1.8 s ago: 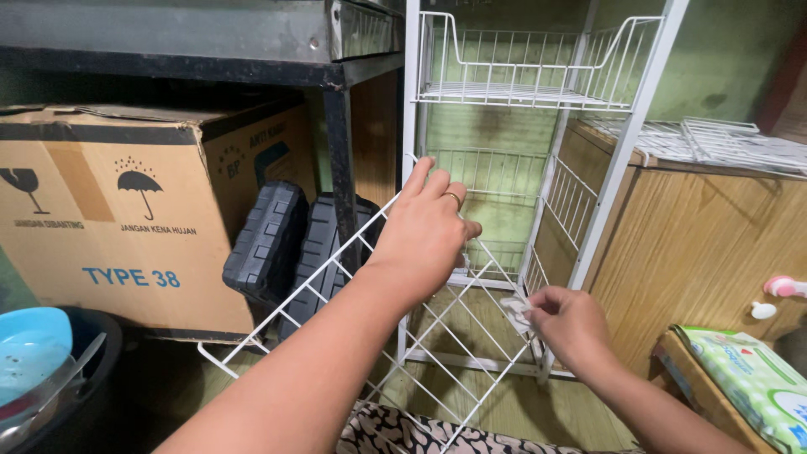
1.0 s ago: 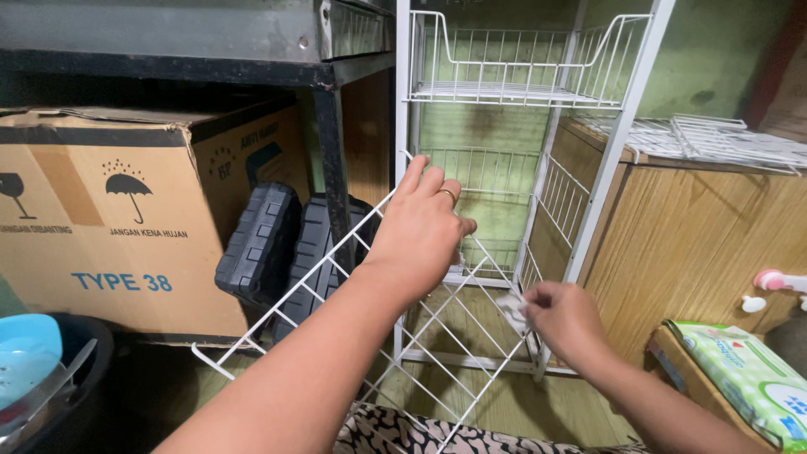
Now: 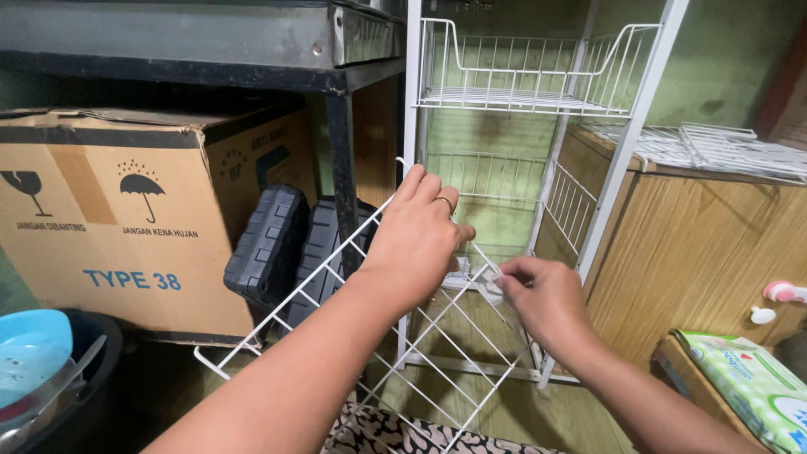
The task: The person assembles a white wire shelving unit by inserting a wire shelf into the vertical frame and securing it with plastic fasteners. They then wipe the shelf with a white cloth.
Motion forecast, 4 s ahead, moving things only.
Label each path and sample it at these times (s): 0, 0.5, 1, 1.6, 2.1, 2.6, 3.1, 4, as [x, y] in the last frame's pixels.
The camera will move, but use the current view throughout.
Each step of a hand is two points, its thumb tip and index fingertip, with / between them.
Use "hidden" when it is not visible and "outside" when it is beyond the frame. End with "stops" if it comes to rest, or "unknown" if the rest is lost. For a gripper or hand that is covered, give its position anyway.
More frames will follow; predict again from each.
white wire shelf panel: [403, 356] [402, 355] [403, 363] [399, 365] [401, 362] [394, 370] [399, 366] [400, 361]
crumpled white wipe cloth: [492, 285] [525, 318] [491, 300] [476, 299] [474, 295] [490, 326] [489, 318] [502, 331]
right hand: [503, 280]/[502, 274] [540, 316]/[536, 310] [495, 308]/[498, 299] [482, 300]/[485, 293] [483, 295]/[485, 290] [500, 329]/[499, 324] [498, 323]/[498, 316] [517, 335]/[516, 328]

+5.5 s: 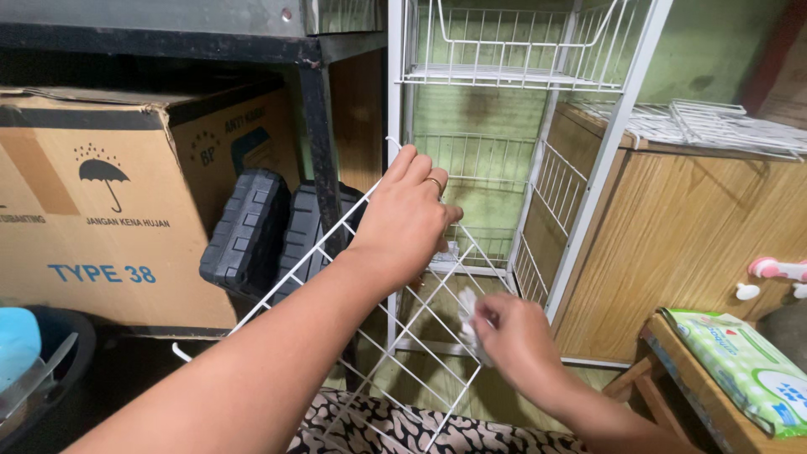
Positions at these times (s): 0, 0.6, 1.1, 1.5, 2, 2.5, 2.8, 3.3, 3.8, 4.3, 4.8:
white wire shelf panel: [388, 347] [383, 352] [384, 351] [386, 347] [391, 349] [397, 349] [383, 326] [370, 290] [349, 262] [339, 337] [344, 350]
crumpled white wipe cloth: [469, 318] [467, 325] [469, 325] [448, 307] [465, 328] [471, 327] [522, 303] [530, 248] [510, 183] [457, 213] [451, 206]
left hand: [435, 245]/[452, 218] [428, 241]/[445, 215] [430, 243]/[441, 218] [434, 243]/[441, 220] [440, 242]/[449, 222] [445, 235]/[454, 220] [422, 228]/[437, 188] [393, 197]/[406, 139] [343, 179]/[334, 127] [385, 254]/[365, 232] [373, 222]/[375, 232]
right hand: [474, 318]/[476, 310] [472, 324]/[477, 319] [475, 325]/[477, 317] [451, 295]/[452, 288] [475, 324]/[474, 321] [482, 325]/[484, 319] [543, 292]/[534, 287] [556, 241]/[547, 252] [532, 179]/[513, 188] [476, 206]/[463, 209] [462, 212]/[451, 203]

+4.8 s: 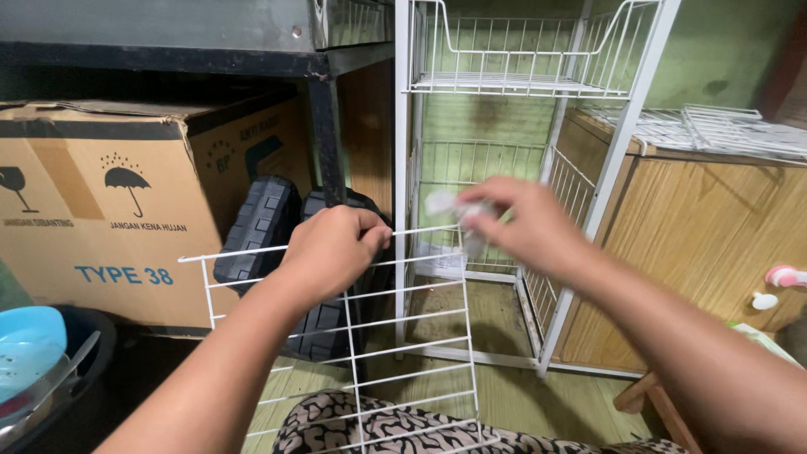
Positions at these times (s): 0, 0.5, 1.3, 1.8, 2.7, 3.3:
crumpled white wipe cloth: [459, 214] [489, 219] [453, 260] [450, 252] [460, 249] [456, 242]
right hand: [469, 221]/[459, 212] [504, 202]/[499, 201] [455, 249]/[451, 256] [449, 247]/[443, 253] [451, 243]/[461, 253] [453, 247]/[450, 250]

